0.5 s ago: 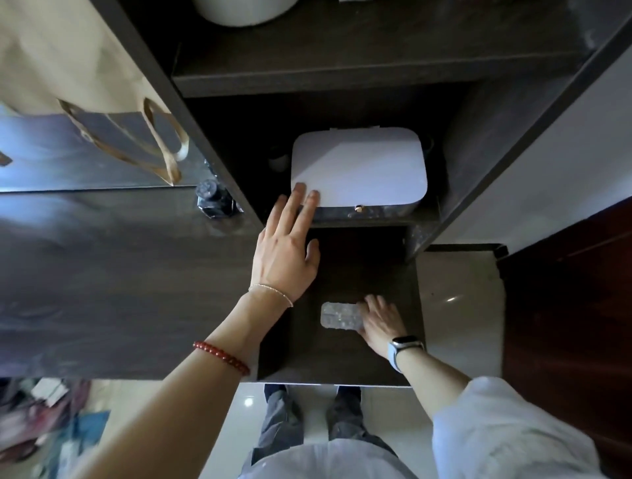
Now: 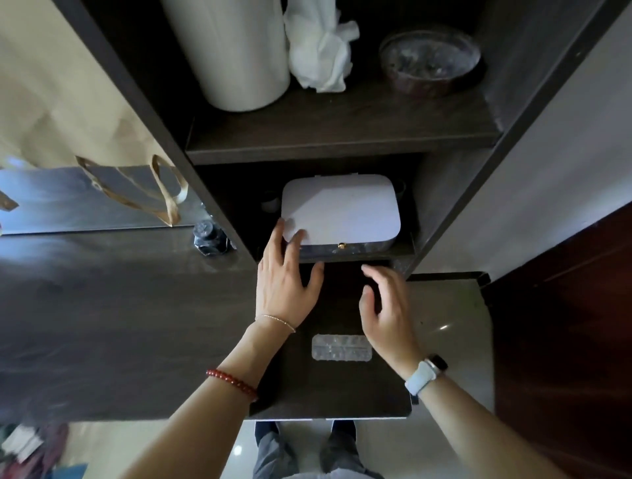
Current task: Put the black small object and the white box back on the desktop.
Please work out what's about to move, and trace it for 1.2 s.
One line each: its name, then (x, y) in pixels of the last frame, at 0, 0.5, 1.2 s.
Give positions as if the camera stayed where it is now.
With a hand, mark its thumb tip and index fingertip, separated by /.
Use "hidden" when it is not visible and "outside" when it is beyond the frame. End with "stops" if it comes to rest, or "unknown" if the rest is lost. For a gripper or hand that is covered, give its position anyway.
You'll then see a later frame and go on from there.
white box with gold clasp: (341, 211) (339, 221) (102, 410)
left hand: (320, 262)/(302, 230) (329, 249)/(284, 222) (69, 466)/(15, 418)
right hand: (367, 281)/(364, 261) (367, 232)/(403, 210) (136, 434)/(179, 384)

